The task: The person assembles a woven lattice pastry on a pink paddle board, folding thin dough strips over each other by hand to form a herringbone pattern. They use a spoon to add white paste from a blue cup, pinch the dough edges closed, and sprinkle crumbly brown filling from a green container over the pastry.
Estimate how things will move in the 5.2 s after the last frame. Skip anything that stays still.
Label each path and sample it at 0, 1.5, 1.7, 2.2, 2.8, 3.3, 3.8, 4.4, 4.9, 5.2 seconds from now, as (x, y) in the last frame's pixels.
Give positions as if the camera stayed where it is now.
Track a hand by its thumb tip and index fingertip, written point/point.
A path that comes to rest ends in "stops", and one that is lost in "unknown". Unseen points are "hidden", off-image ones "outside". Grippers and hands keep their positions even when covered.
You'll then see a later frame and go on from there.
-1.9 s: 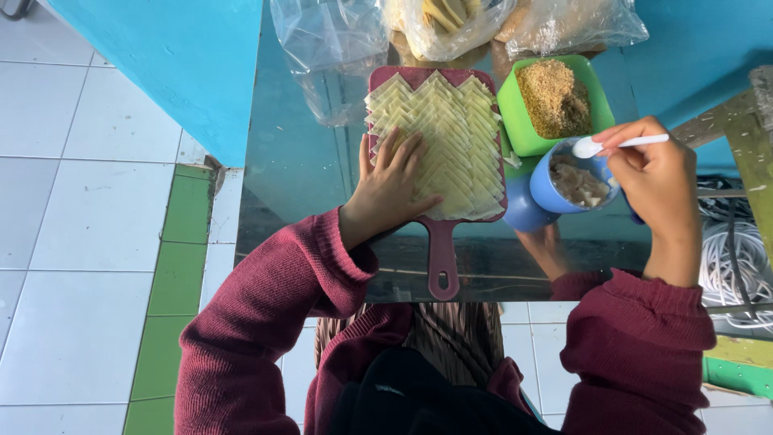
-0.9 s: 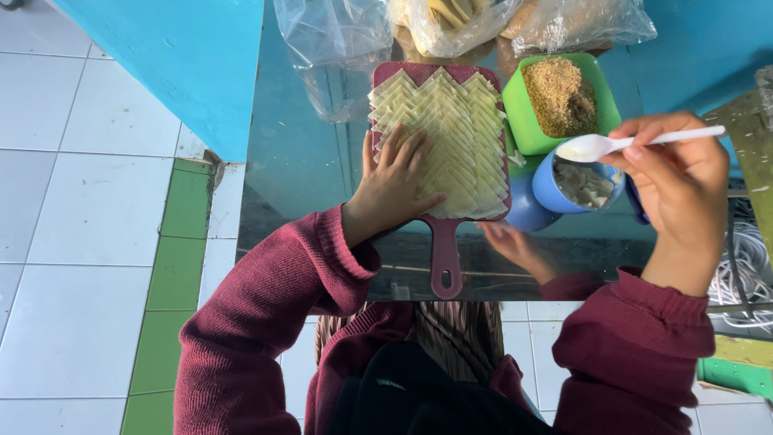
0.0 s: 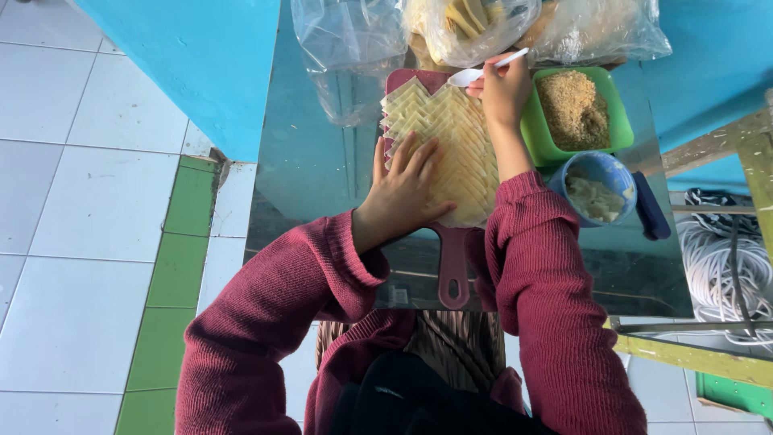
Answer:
white plastic spoon: (487, 68) (492, 61) (486, 66) (478, 75) (485, 72) (492, 71) (501, 86) (668, 221) (630, 213) (618, 228)
left hand: (453, 207)/(437, 147) (451, 208)/(435, 148) (453, 207)/(436, 147) (451, 206)/(436, 147) (452, 206)/(436, 146) (452, 205)/(436, 145) (449, 202)/(433, 144) (439, 200)/(425, 140) stops
right hand: (486, 50)/(490, 48) (485, 50)/(497, 42) (483, 53)/(492, 47) (472, 68)/(482, 57) (483, 67)/(488, 59) (492, 60)/(496, 54) (506, 76)/(514, 63) (667, 221)/(666, 207) (653, 194)/(662, 191) (621, 190)/(635, 161)

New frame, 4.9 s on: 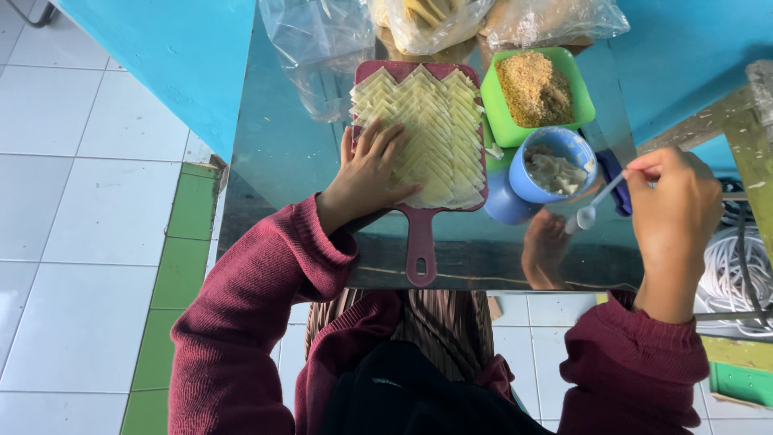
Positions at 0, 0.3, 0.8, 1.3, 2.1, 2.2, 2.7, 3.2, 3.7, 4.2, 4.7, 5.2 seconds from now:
white plastic spoon: (606, 193) (587, 204) (591, 205) stops
left hand: (418, 190)/(403, 132) (419, 193)/(405, 134) (421, 194)/(406, 136) (483, 216)/(510, 170) (426, 99)/(473, 102) (439, 126)/(483, 119) (401, 215)/(416, 201) (406, 221)/(417, 200) (404, 210)/(414, 186) (399, 213)/(413, 186) (403, 205)/(419, 178) (397, 198)/(396, 187)
right hand: (629, 173)/(638, 170) (590, 167)/(601, 137) (547, 194)/(596, 137) (473, 161)/(415, 156) (500, 116)/(435, 162) (517, 89)/(447, 148) (446, 240)/(430, 197) (466, 238)/(445, 209) (463, 244)/(447, 214) (449, 196)/(452, 179) (548, 90)/(558, 95) (570, 88)/(561, 91)

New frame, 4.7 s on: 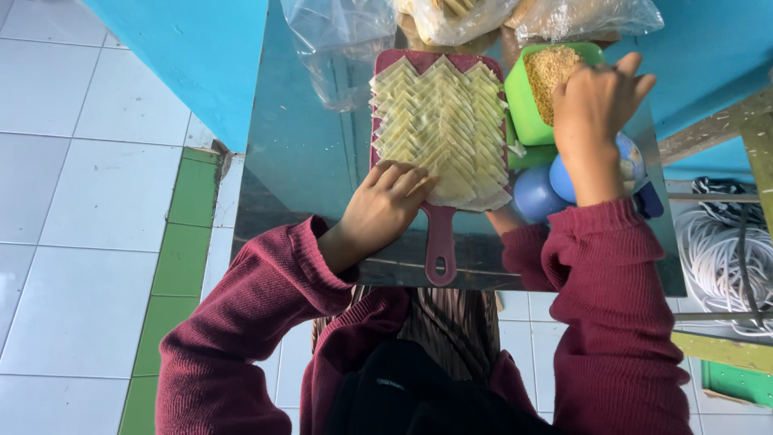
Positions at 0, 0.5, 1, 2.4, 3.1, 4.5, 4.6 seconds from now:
left hand: (417, 200)/(435, 174) (411, 193)/(411, 182) (421, 198)/(407, 186) (429, 195)/(422, 184) (435, 196)/(434, 181) (438, 199)/(431, 190) (433, 189)/(428, 183)
right hand: (567, 86)/(577, 91) (591, 85)/(582, 87) (439, 186)/(441, 175) (450, 193)/(448, 186) (474, 198)/(469, 186) (444, 222)/(449, 197) (444, 208)/(446, 193)

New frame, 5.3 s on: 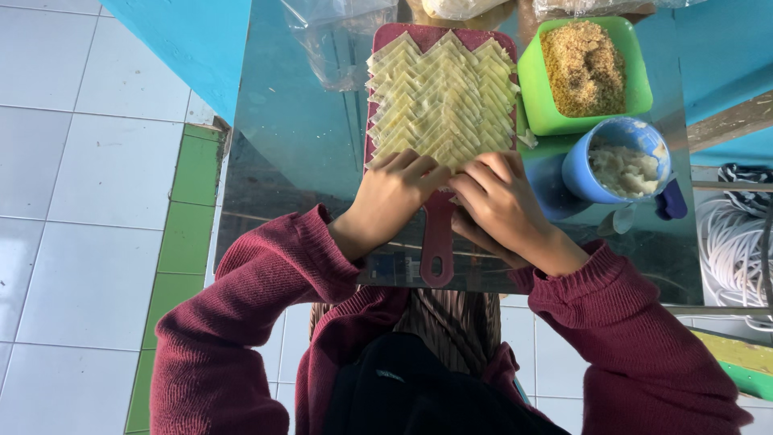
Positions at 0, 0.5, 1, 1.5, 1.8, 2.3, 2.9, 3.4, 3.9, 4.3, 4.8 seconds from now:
thin pale dough wrapper: (446, 180) (447, 178) (446, 173) (447, 178) (448, 176) (447, 174) (449, 168) (447, 146) (452, 137) (458, 107) hidden
left hand: (432, 186)/(443, 172) (431, 183)/(431, 175) (439, 178)/(433, 169) (428, 184)/(436, 172) (430, 182)/(443, 167) (439, 179)/(436, 165) (437, 172)/(440, 158) (433, 167)/(439, 133) (437, 167)/(436, 114) (439, 169)/(429, 122) (441, 174)/(436, 141)
right hand: (452, 211)/(453, 183) (456, 192)/(453, 175) (452, 177)/(455, 170) (455, 192)/(457, 177) (458, 188)/(459, 173) (457, 179)/(457, 168) (458, 169)/(458, 160) (465, 166)/(453, 141) (467, 139)/(463, 127) (474, 111)/(468, 98) outside

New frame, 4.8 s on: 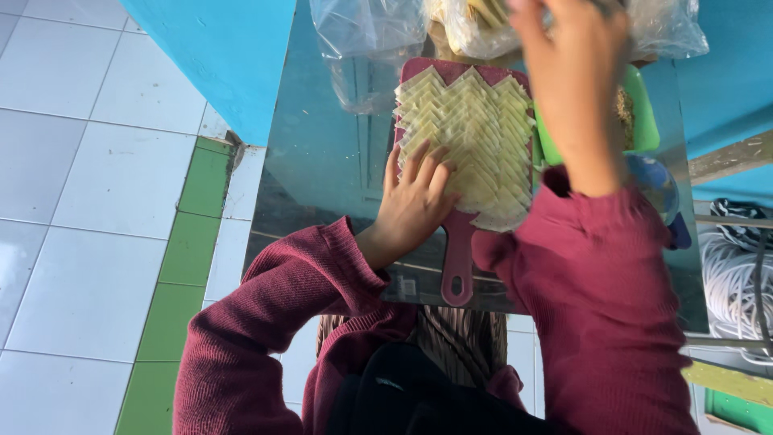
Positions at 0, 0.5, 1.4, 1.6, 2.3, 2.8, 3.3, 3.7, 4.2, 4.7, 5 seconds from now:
green container of brown filling: (622, 115) (622, 115) (596, 98) (572, 90) (345, 111) (505, 112) (579, 109) (588, 138) (603, 137) (603, 137) (595, 137)
blue cup of white paste: (650, 190) (650, 190) (650, 190) (650, 190) (650, 190) (617, 190) (653, 208) (687, 190) (437, 125) (354, 109) (352, 116)
left hand: (455, 197)/(451, 166) (452, 187)/(450, 159) (444, 180)/(447, 151) (424, 145)/(432, 111) (299, 124)/(300, 96) (443, 115)/(437, 82) (535, 107)/(518, 86) (544, 133)/(522, 115) (447, 185)/(416, 55) (374, 148)/(312, 61) (364, 162)/(305, 78)
right hand: (545, 37)/(545, 29) (642, 98)/(679, 97) (644, 90)/(644, 99) (617, 83)/(616, 86) (403, 109)/(411, 102) (592, 239)/(625, 141) (613, 237)/(675, 147) (643, 230)/(717, 123) (419, 165)/(424, 38) (639, 48)/(648, 32) (646, 75)/(640, 76)

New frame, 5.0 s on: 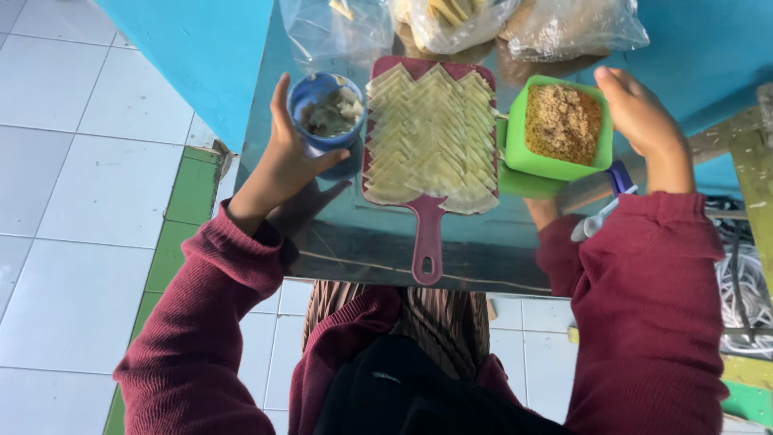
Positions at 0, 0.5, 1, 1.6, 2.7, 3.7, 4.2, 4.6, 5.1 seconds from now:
left hand: (343, 158)/(283, 77) (320, 159)/(267, 97) (415, 194)/(412, 181) (421, 194)/(408, 182) (430, 191)/(412, 181) (420, 181)/(412, 178) (424, 188)/(429, 174) (427, 183)/(430, 172) (432, 174)/(426, 169)
right hand: (605, 70)/(601, 72) (571, 122)/(581, 120) (554, 147)/(560, 151) (480, 161)/(483, 156) (447, 186)/(444, 176) (464, 187)/(473, 178) (465, 177)/(474, 169) (462, 179)/(468, 166) (462, 180)/(466, 162)

